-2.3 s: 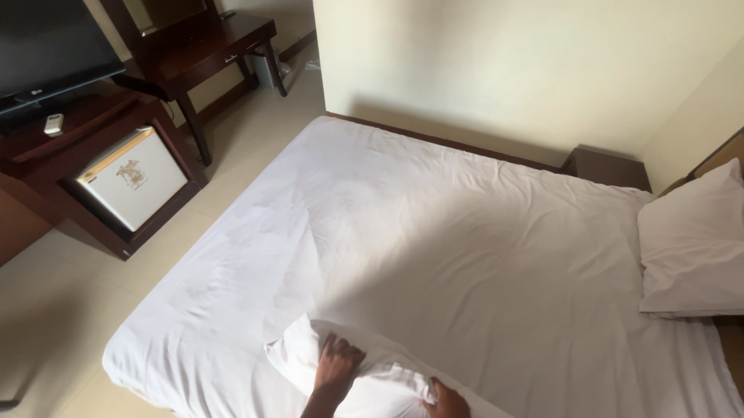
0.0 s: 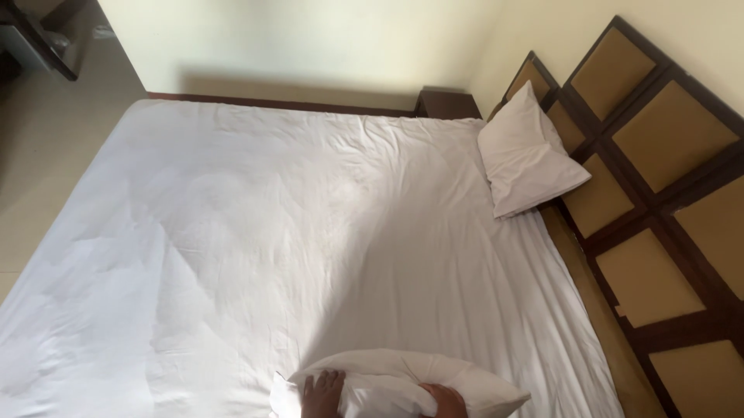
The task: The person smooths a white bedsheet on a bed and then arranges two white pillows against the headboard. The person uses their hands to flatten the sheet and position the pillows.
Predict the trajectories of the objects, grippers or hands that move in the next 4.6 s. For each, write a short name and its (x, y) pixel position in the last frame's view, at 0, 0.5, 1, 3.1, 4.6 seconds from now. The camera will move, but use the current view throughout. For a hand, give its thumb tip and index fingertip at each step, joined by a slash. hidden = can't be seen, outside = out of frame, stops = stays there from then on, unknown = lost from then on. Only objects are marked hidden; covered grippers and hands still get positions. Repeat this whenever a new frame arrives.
white pillow: (389, 387) (391, 375) (389, 371) (484, 387) (495, 362)
left hand: (339, 405)/(340, 370) (346, 385)/(344, 361) (354, 397)/(343, 364) (440, 408)/(441, 376) (463, 379)/(456, 339)

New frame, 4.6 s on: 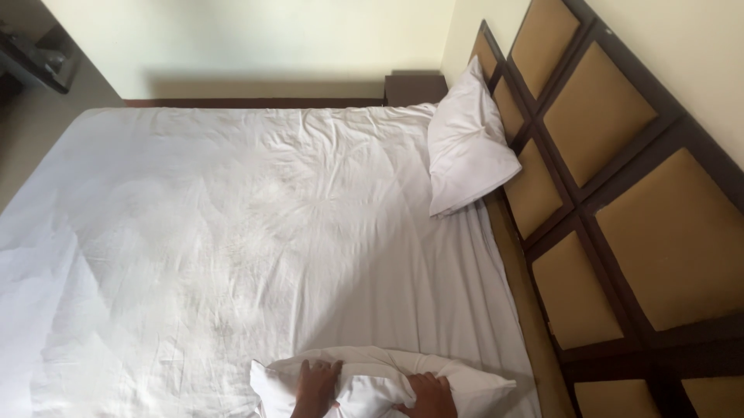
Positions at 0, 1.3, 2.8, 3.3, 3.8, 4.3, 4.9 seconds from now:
white pillow: (375, 387) (493, 359) (532, 351) stops
left hand: (335, 402)/(338, 359) (507, 308)/(527, 305) (455, 376)/(451, 340) (378, 381)/(370, 340) (344, 394)/(335, 349) outside outside

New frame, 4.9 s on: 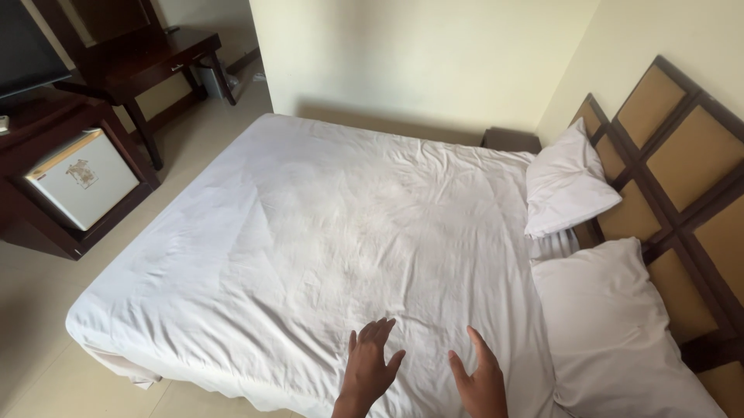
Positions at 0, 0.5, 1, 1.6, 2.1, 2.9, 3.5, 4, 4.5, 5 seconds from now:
left hand: (399, 353)/(390, 320) (287, 349)/(282, 319) (241, 344)/(237, 317) (324, 318)/(323, 293) (361, 352)/(372, 329) outside outside (91, 374)/(108, 351) (4, 318)/(15, 300) outside/(7, 263)
right hand: (450, 353)/(470, 327) (344, 343)/(367, 319) (300, 334)/(324, 310) (385, 330)/(410, 314) (401, 389)/(434, 382) outside outside (142, 389)/(174, 369) (65, 324)/(90, 304) (62, 280)/(79, 263)

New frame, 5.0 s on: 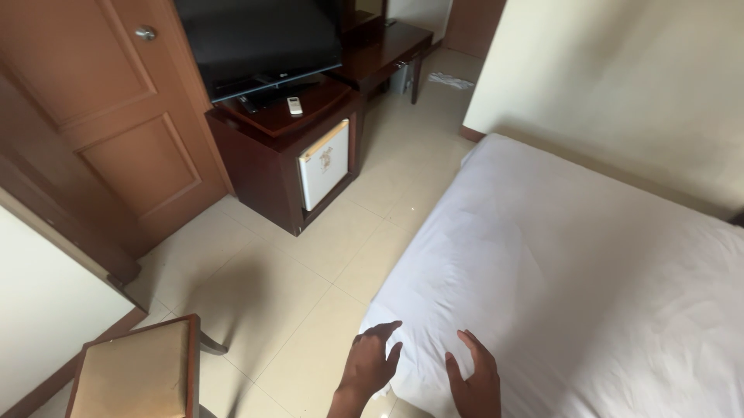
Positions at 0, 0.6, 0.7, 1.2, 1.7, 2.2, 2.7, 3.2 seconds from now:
left hand: (398, 344)/(397, 322) (458, 333)/(457, 315) (467, 339)/(466, 321) (481, 363)/(491, 348) outside outside outside outside
right hand: (449, 357)/(460, 334) (503, 341)/(513, 322) (513, 347)/(524, 329) (532, 399)/(556, 392) outside outside outside outside

